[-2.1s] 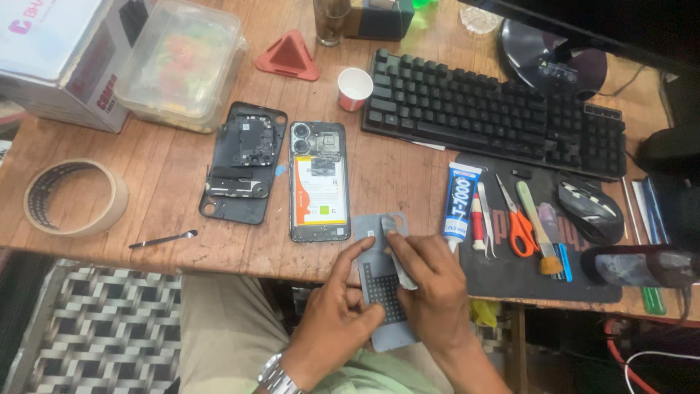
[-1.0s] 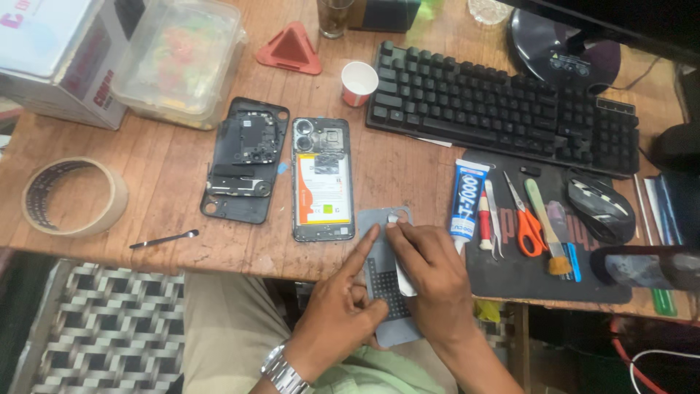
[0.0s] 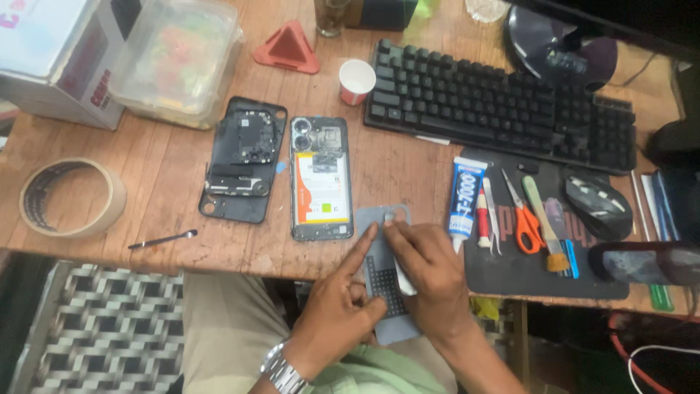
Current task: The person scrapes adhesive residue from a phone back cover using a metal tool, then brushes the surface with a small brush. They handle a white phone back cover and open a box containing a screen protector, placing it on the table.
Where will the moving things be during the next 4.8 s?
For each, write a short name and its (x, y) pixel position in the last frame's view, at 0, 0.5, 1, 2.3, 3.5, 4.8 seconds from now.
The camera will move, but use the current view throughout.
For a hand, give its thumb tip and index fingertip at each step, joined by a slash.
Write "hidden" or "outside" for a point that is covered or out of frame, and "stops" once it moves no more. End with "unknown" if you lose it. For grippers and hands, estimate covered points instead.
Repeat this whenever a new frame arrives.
grey phone back cover: (389, 274) (390, 274) (387, 274) (391, 274) (392, 271) (397, 202)
flat metal scraping tool: (398, 256) (399, 252) (397, 247) (436, 203) (447, 197) (477, 241)
blue T-7000 glue tube: (466, 199) (466, 199) (466, 199) (463, 186) (458, 177) (459, 190)
left hand: (377, 304)/(371, 223) (377, 306)/(370, 224) (374, 305)/(368, 224) (377, 304)/(370, 222) (376, 305)/(370, 222) (387, 231)/(388, 198)
right hand: (396, 267)/(389, 221) (398, 258)/(389, 218) (400, 265)/(392, 216) (411, 199)/(415, 196) (419, 196)/(419, 194) (455, 240)/(448, 229)

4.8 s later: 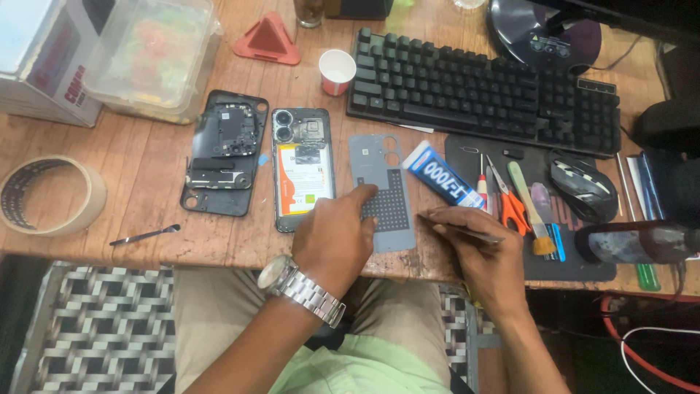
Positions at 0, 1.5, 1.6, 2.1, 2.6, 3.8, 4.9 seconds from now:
flat metal scraping tool: (462, 229) (447, 226) (448, 227) (449, 236) (443, 245) (439, 253) (428, 220)
right hand: (440, 229)/(433, 218) (433, 227)/(422, 220) (435, 227)/(426, 218) (435, 236)/(424, 232) (427, 247)/(419, 244) (417, 252)/(404, 251) (407, 233)/(415, 218)

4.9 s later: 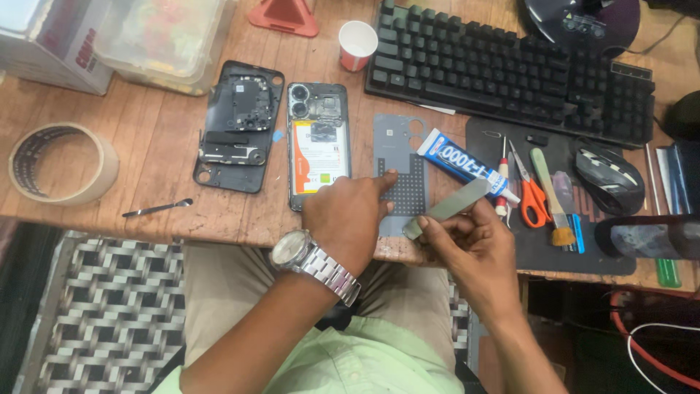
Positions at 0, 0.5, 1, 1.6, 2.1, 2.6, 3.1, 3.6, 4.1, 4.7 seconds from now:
left hand: (390, 204)/(394, 177) (388, 204)/(393, 178) (388, 207)/(391, 180) (390, 204)/(393, 177) (389, 206)/(391, 179) (388, 206)/(391, 177) (397, 216)/(395, 174) (395, 216)/(394, 175) (398, 227)/(393, 172) (393, 229)/(391, 173)
right hand: (425, 221)/(433, 205) (425, 221)/(451, 189) (427, 215)/(456, 184) (426, 222)/(453, 193) (425, 222)/(452, 189) (425, 223)/(452, 199) (422, 227)/(444, 203) (419, 228)/(440, 196) (427, 215)/(434, 200) (427, 217)/(436, 202)

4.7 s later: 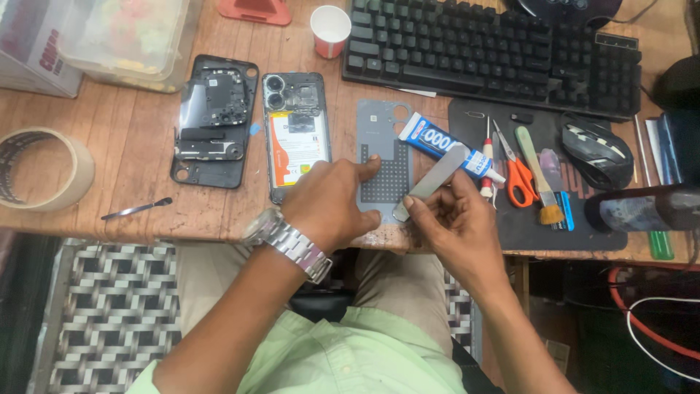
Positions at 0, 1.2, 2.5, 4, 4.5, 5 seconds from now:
flat metal scraping tool: (431, 182) (433, 179) (436, 179) (435, 181) (435, 180) (415, 190)
left hand: (376, 218)/(372, 162) (378, 216)/(377, 159) (372, 214)/(382, 160) (371, 227)/(375, 172) (363, 241)/(383, 163) (346, 237)/(381, 164)
right hand: (409, 204)/(418, 189) (411, 203)/(419, 185) (412, 201)/(423, 187) (412, 202)/(424, 192) (411, 202)/(423, 189) (394, 210)/(400, 185)

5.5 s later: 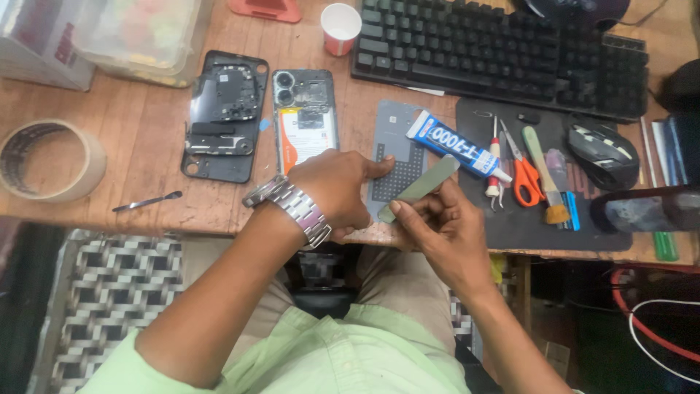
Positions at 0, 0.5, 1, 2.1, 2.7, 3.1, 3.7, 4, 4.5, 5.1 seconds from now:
flat metal scraping tool: (420, 187) (417, 189) (459, 169) (417, 151) (419, 158) (418, 154) (419, 156) stops
left hand: (354, 220)/(387, 162) (356, 221)/(386, 161) (369, 218)/(360, 200) (373, 249)/(371, 208) (369, 247)/(373, 207) (376, 244)/(375, 206) (367, 247)/(374, 207) (368, 244)/(373, 205) (365, 247)/(374, 205) (374, 246)/(372, 206)
right hand: (398, 207)/(404, 183) (396, 211)/(401, 192) (428, 183)/(438, 175) (391, 166)/(391, 162) (392, 163)/(392, 161) (388, 166)/(387, 164) (394, 161)/(395, 158) (392, 165)/(392, 161) (394, 169)/(394, 163) (389, 178)/(388, 173)

